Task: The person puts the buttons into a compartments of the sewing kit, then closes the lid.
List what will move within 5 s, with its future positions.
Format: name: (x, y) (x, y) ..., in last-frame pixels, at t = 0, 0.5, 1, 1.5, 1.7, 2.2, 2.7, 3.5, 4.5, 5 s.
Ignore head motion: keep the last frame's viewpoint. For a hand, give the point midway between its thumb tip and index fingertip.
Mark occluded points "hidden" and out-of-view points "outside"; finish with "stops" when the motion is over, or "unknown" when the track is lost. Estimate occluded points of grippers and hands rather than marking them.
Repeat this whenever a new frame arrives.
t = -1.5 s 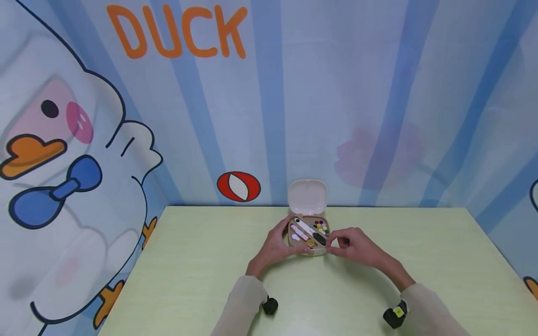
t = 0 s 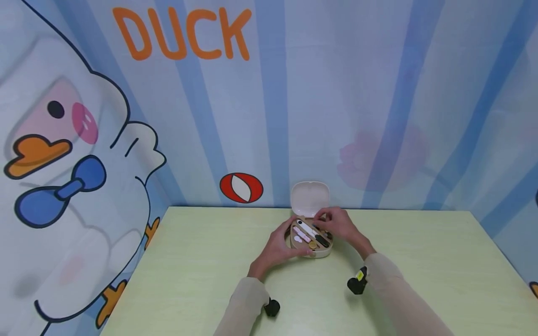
white hinged sewing kit lid: (310, 198) (310, 198) (310, 198) (310, 198) (310, 198) (310, 199) (310, 207) (312, 225) (312, 231) (312, 231)
right hand: (310, 218) (309, 217) (313, 215) (325, 204) (324, 196) (322, 192) (322, 204) (321, 225) (318, 233) (318, 233)

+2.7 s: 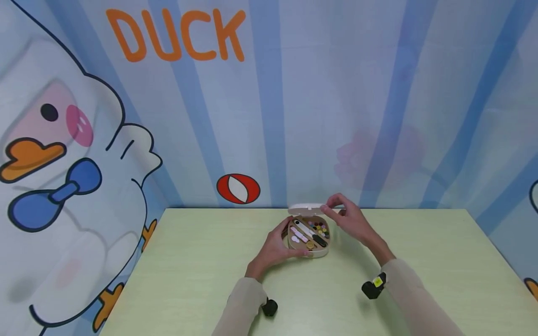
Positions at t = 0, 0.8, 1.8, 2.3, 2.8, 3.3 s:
white hinged sewing kit lid: (307, 207) (309, 225) (309, 231) stops
right hand: (319, 204) (318, 225) (316, 232) stops

